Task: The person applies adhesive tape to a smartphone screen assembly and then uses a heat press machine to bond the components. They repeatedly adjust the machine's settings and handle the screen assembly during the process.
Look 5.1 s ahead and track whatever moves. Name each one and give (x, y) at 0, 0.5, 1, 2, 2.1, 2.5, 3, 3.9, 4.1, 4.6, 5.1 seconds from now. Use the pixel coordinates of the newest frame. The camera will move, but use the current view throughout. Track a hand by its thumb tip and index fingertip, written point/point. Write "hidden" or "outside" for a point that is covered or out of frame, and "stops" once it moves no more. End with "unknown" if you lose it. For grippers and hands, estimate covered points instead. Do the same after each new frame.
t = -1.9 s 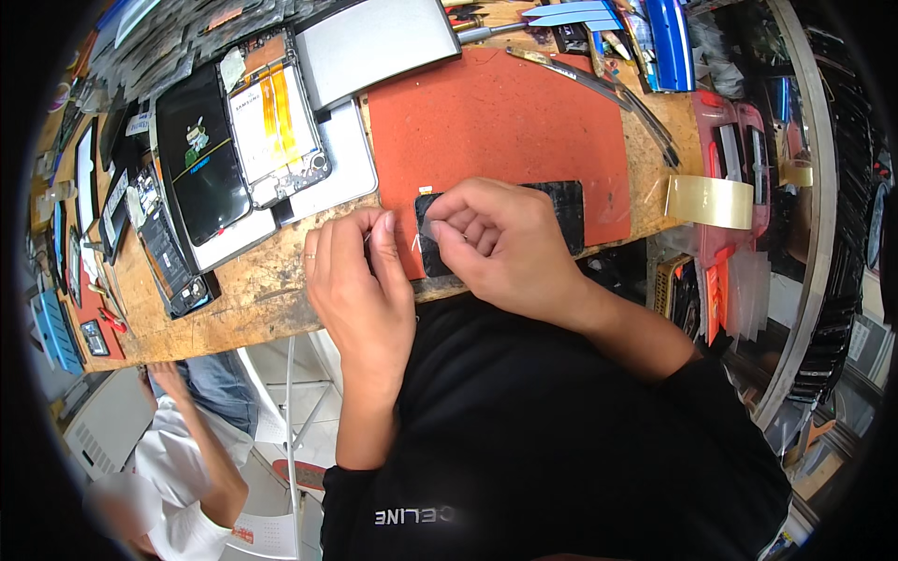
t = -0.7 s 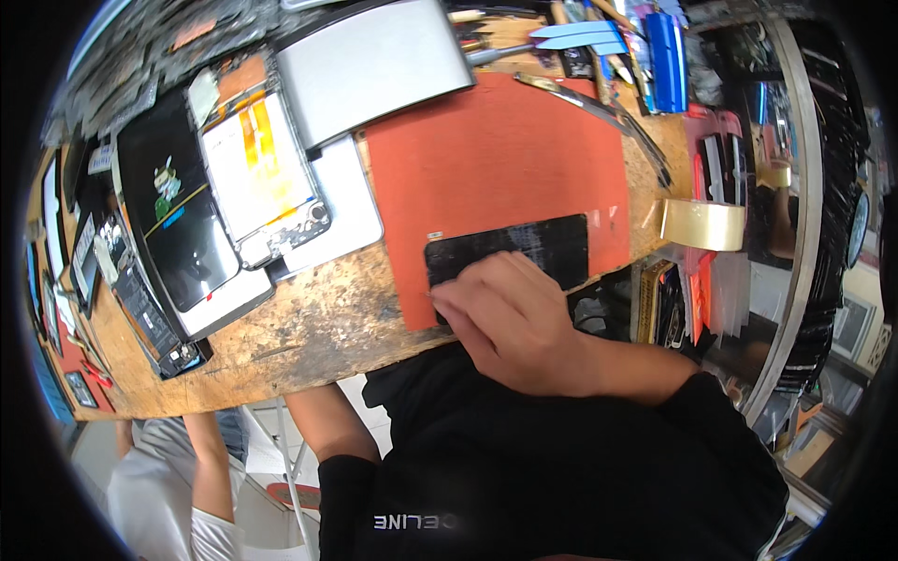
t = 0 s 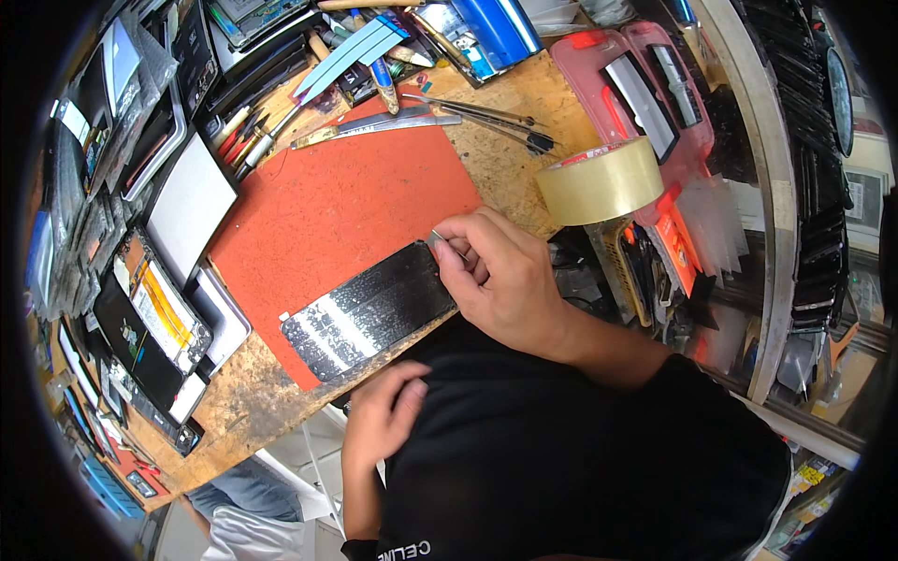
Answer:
roll of clear tape: (600, 181) (600, 181) (600, 181) (600, 184) (602, 193) (876, 257) (857, 165) (861, 193) stops
small razor blade: (438, 236) (428, 242) (426, 246) (414, 121) (414, 121) (414, 121) (414, 121) (425, 120) (383, 166) (401, 245) (421, 315)
left hand: (420, 392)/(419, 377) (438, 323)/(427, 266) (434, 325)/(425, 271) (456, 302)/(404, 235) (456, 303)/(403, 236) (404, 339)/(370, 254) (339, 393)/(329, 374) (267, 390)/(256, 380) (267, 381)/(257, 370) (267, 382)/(258, 371) (256, 391)/(250, 381)
right hand: (445, 254)/(449, 238) (441, 255)/(443, 240) (447, 265)/(442, 239) (597, 173)/(602, 125) (612, 207)/(623, 178) unknown

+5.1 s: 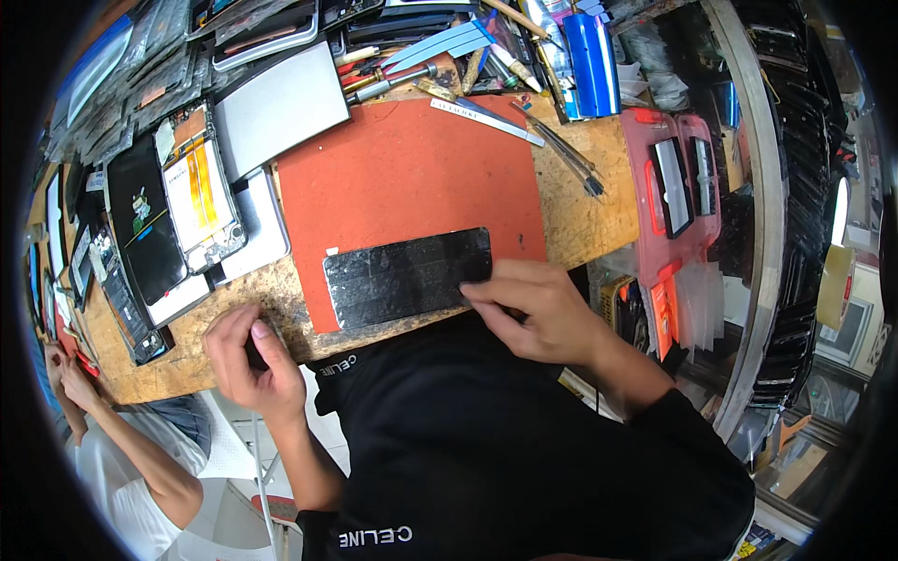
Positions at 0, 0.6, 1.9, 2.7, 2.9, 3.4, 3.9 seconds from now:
small razor blade: (464, 292) (498, 298) (350, 286) (422, 302) (445, 275) (343, 266) (378, 307)
left hand: (257, 319)/(256, 306) (256, 319)/(253, 305) (274, 316)/(269, 304) (269, 314)/(266, 303) (277, 316)/(276, 302) (291, 316)/(287, 299) (288, 318)/(284, 302)
right hand: (466, 285)/(451, 274) (500, 282)/(494, 274) (377, 307)/(366, 298) (432, 306)/(424, 297) (457, 279)/(452, 269) (382, 289)/(368, 277) (408, 319)/(389, 302)

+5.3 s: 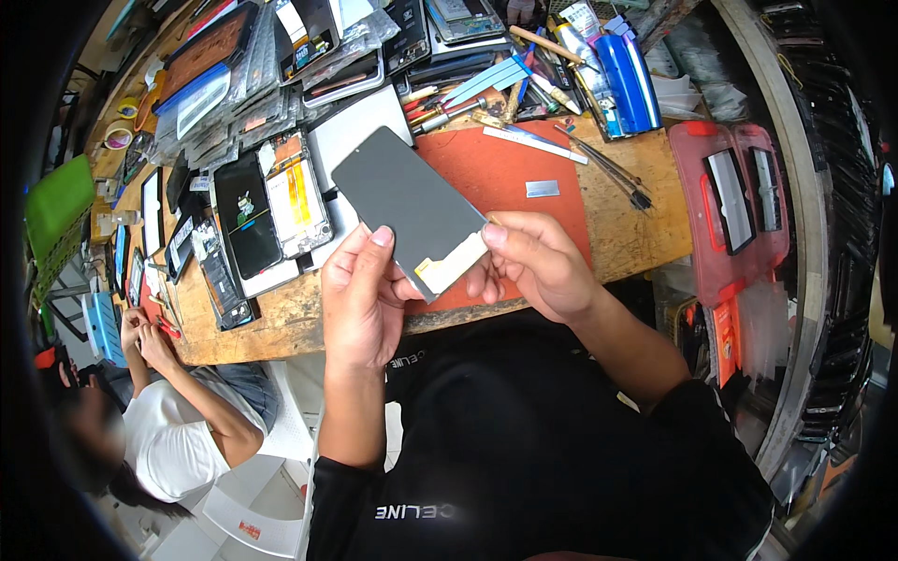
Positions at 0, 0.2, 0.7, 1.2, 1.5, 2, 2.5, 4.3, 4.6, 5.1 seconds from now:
phone screen assembly: (411, 210) (428, 219) (417, 215) (396, 209) (397, 221) (401, 308) (430, 247) hidden (456, 251) (454, 251)
small razor blade: (542, 188) (542, 188) (542, 188) (542, 188) (542, 188) (542, 188) (534, 185) (518, 268) (516, 264) (511, 267)
left hand: (375, 227)/(404, 222) (388, 233)/(412, 221) (379, 233)/(404, 224) (376, 238)/(393, 221) (380, 259)/(394, 240) (387, 343)/(400, 323) (451, 284)/(464, 276) unknown
right hand: (489, 229)/(460, 254) (494, 239)/(467, 262) (494, 265)/(470, 277) (469, 297)/(456, 295) (498, 255)/(481, 260) (502, 307)/(505, 323) (541, 191)/(543, 178) (537, 277)/(527, 266) stops

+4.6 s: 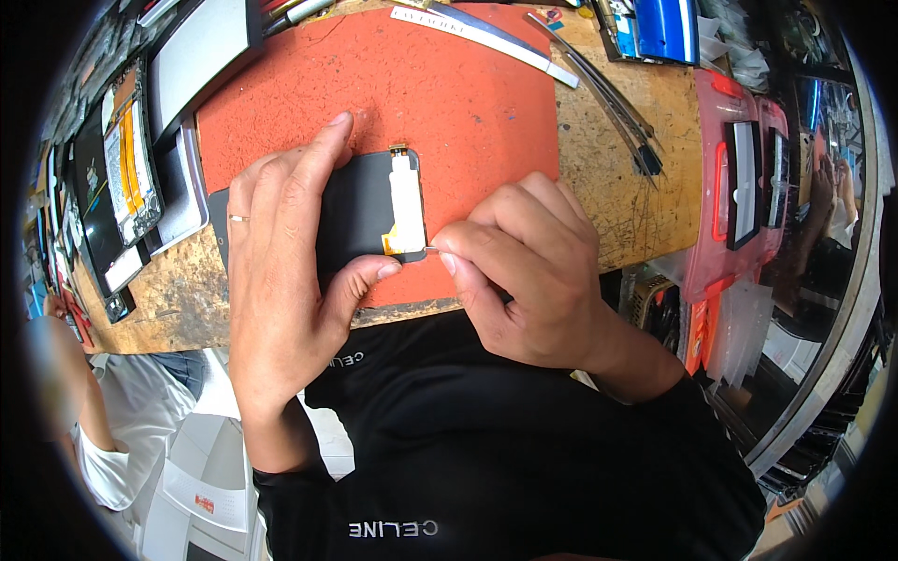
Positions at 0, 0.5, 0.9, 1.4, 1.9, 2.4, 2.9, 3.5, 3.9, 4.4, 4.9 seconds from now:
phone screen assembly: (341, 213) (340, 212) (339, 212) (340, 214) (320, 215) (320, 215) (315, 206) (322, 202) (207, 245) hidden outside
small razor blade: (432, 248) (421, 255) (425, 254) (429, 252) (507, 243) (487, 253) (529, 163) (551, 190) (541, 196) hidden hidden
right hand: (468, 254)/(452, 242) (462, 259)/(449, 248) (470, 287)/(459, 284) (469, 254)/(454, 247) (528, 233)/(522, 226) (521, 234)/(515, 227) (542, 184)/(558, 135) (536, 195)/(547, 163) (272, 306)/(203, 231) unknown

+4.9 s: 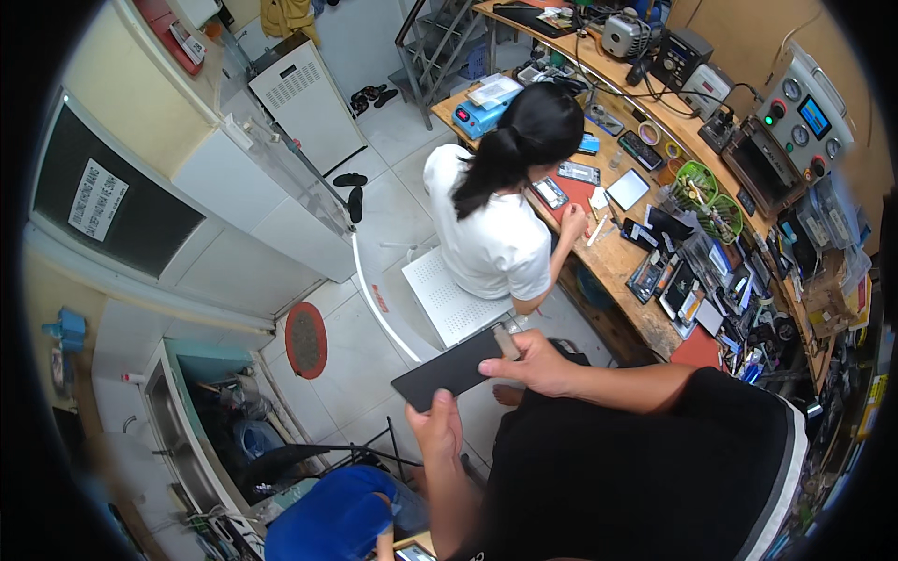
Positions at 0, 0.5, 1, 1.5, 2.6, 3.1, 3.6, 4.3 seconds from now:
phone screen assembly: (455, 369) (324, 318) (318, 205) (388, 113) (473, 96) (518, 100) (509, 103) (497, 96)
left hand: (441, 388)/(423, 367) (312, 305)/(316, 298) (314, 204)/(323, 200) (385, 106)/(394, 108) (470, 93)/(472, 97) (484, 100)/(498, 93) (473, 102)/(492, 92) (472, 95)/(488, 87)
right hand: (483, 368)/(492, 372) (336, 332)/(339, 339) (356, 283)/(371, 275) (391, 334)/(397, 329) (427, 158)/(433, 166) (518, 105)/(519, 108) (510, 110)/(516, 113) (499, 103)/(505, 106)

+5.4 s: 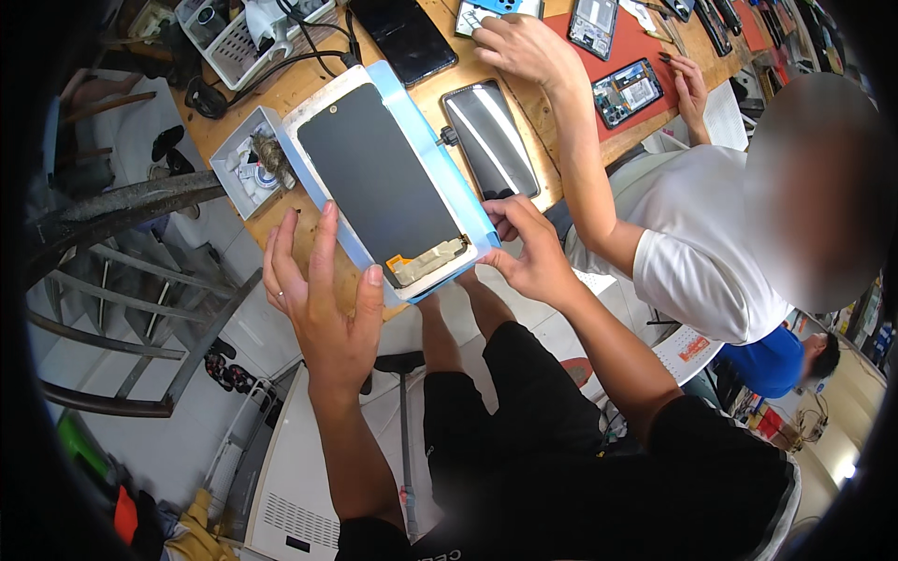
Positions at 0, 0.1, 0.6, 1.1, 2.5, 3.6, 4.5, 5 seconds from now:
brown wrapped wire handle: (274, 160) (274, 160) (281, 155) (229, 297) (407, 423) (355, 425) (404, 408) (442, 388)
small wire spool: hidden hidden hidden (193, 196) hidden (350, 439) (396, 419) (402, 381)
left hand: (368, 270)/(329, 211) (346, 271)/(305, 221) (281, 151)/(253, 143) (268, 275)/(226, 234) (393, 440)/(389, 440) (319, 382)/(320, 377) (265, 202)/(239, 182) (392, 379)/(398, 362)
right hand: (476, 260)/(482, 205) (477, 259)/(486, 205) (480, 316)/(479, 306) (371, 357)/(367, 324) (411, 429)/(398, 422) (362, 440)/(335, 420) (412, 421)/(394, 401) (417, 397)/(424, 370)

